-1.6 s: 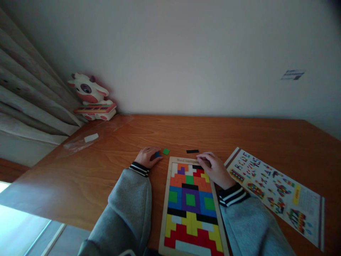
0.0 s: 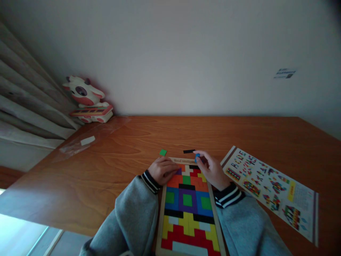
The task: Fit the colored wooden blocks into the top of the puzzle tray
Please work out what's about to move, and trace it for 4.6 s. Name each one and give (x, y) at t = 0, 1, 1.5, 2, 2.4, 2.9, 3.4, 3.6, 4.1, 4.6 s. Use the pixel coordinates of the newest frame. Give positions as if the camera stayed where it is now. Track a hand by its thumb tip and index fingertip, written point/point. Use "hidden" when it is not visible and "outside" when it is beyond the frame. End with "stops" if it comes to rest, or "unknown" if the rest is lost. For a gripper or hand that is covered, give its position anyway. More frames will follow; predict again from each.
blue L-shaped wooden block: (197, 157) (192, 162) (195, 157) (197, 156) (195, 159) (188, 169) (187, 167) (186, 167) (181, 170) (181, 170)
left hand: (175, 172)/(180, 169) (179, 179)/(184, 171) (179, 179)/(184, 173) (179, 180)/(183, 175) (179, 179)/(183, 174) (180, 180)/(182, 175) (179, 180)/(183, 176) (180, 180)/(183, 175) stops
right hand: (197, 159)/(194, 154) (192, 162)/(191, 156) (196, 157)/(198, 158) (196, 157)/(200, 153) (194, 160)/(193, 155) (191, 172)/(184, 169) (190, 176)/(185, 176) (189, 180)/(183, 177) (197, 165)/(192, 161) (200, 159)/(197, 160)

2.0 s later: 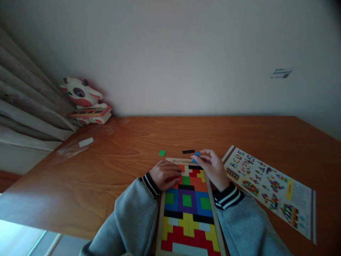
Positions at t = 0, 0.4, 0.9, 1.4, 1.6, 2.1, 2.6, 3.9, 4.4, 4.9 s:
blue L-shaped wooden block: (196, 156) (195, 160) (187, 169) (186, 168) (186, 168) (179, 172) stops
green square wooden block: (162, 153) (162, 153) (162, 153) (162, 153) (162, 153) (162, 153) (162, 153) (164, 160) (166, 162) (164, 161)
left hand: (179, 180)/(183, 175) (179, 180)/(183, 174) (179, 181)/(182, 176) (179, 181)/(182, 176) (179, 181)/(183, 176) (179, 181)/(184, 173) (180, 182)/(185, 175) (167, 163)/(167, 157) (170, 165)/(171, 160) (168, 162)/(169, 159)
right hand: (195, 157)/(199, 153) (193, 160)/(192, 155) (191, 173)/(183, 169) (190, 176)/(184, 177) (188, 180)/(183, 178) (196, 165)/(192, 161) (199, 160)/(196, 160) (199, 160)/(197, 158) (194, 162)/(192, 161) (194, 177)/(183, 170)

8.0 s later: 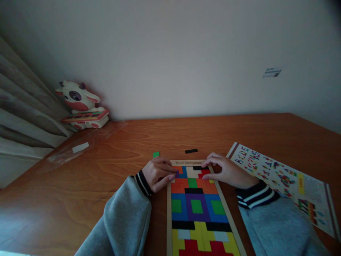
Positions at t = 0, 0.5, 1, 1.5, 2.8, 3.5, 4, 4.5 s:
red wooden block: (204, 174) (205, 173) (206, 173) (205, 177) (183, 167) (178, 171) (182, 164) (180, 165)
left hand: (172, 177)/(178, 177) (175, 180)/(182, 178) (177, 180)/(183, 179) (179, 183)/(185, 179) (182, 177)/(182, 163) (178, 168)/(183, 165) (175, 165)/(178, 162) (177, 169)/(181, 164)
right hand: (204, 177)/(203, 169) (203, 176)/(202, 171) (203, 177)/(203, 172) (198, 185)/(193, 179) (187, 164)/(186, 159) (180, 167)/(178, 167) (189, 161)/(187, 157) (191, 168)/(180, 164)

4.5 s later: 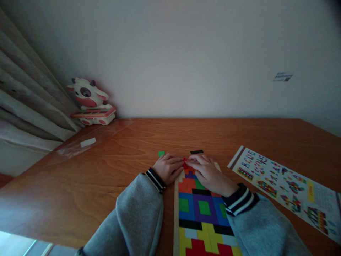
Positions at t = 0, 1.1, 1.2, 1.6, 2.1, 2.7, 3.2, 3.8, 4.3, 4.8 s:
red wooden block: (186, 164) (183, 174) stops
left hand: (182, 169)/(186, 164) (181, 173)/(185, 164) (181, 174)/(184, 164) (181, 175)/(185, 165) (182, 175)/(186, 166) (183, 177)/(188, 172) stops
right hand: (196, 169)/(185, 163) (191, 171)/(188, 163) (192, 170)/(190, 163) (193, 169)/(191, 162) (188, 174)/(190, 166) (209, 163)/(206, 173) (208, 164)/(203, 174) (207, 166)/(204, 174) (204, 167)/(197, 174) (193, 177)/(189, 169)

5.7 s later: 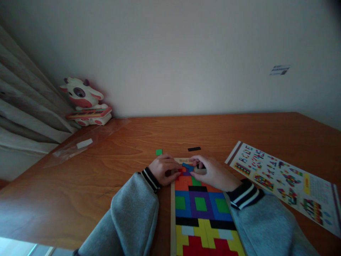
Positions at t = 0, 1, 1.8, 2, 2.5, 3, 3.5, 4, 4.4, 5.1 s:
blue L-shaped wooden block: (188, 168) (193, 156) (194, 150) (194, 150) (194, 150) (194, 150) (194, 150) (194, 150) (195, 150) (204, 148)
orange wooden block: (184, 170) (184, 170) (187, 165) (188, 165) (186, 159) (180, 166) stops
left hand: (180, 174)/(183, 170) (178, 170)/(183, 167) (179, 170)/(185, 166) (180, 171)/(186, 167) (175, 162)/(179, 159) (176, 163)/(176, 157) (176, 164)/(177, 159) (176, 164)/(178, 160) (184, 180)/(190, 174) (163, 155)/(163, 148)
right hand: (192, 173)/(190, 161) (194, 161)/(196, 155) (194, 164)/(192, 162) (192, 167)/(189, 160) (189, 163)/(189, 157) (185, 163)/(183, 163) (192, 161)/(190, 159) (200, 153)/(197, 152) (200, 156)/(192, 150) (205, 152)/(202, 152)

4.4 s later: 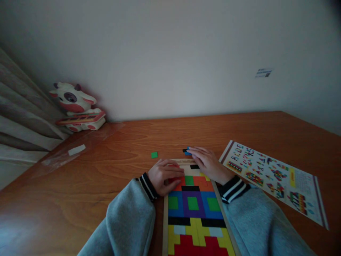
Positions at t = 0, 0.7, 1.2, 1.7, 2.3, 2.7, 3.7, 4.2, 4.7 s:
blue L-shaped wooden block: (189, 151) (198, 149) hidden hidden hidden hidden (205, 150) (199, 150) (200, 150)
green square wooden block: (154, 155) (155, 155) (156, 155) (157, 156) (157, 158) (157, 158) (160, 158) (161, 159) hidden
left hand: (179, 181)/(185, 175) (158, 158)/(158, 151) (158, 157)/(159, 151) (160, 157)/(161, 154) (161, 158)/(162, 154) (161, 158)/(162, 155) (164, 160)/(165, 156) (165, 161)/(166, 157) (187, 171)/(185, 169)
right hand: (194, 157)/(187, 152) (199, 153)/(196, 153) (202, 151)/(196, 147) (193, 160)/(192, 153) (191, 172)/(188, 154) (195, 157)/(193, 151) (206, 151)/(205, 151) (205, 147)/(200, 149) (204, 148)/(199, 145)

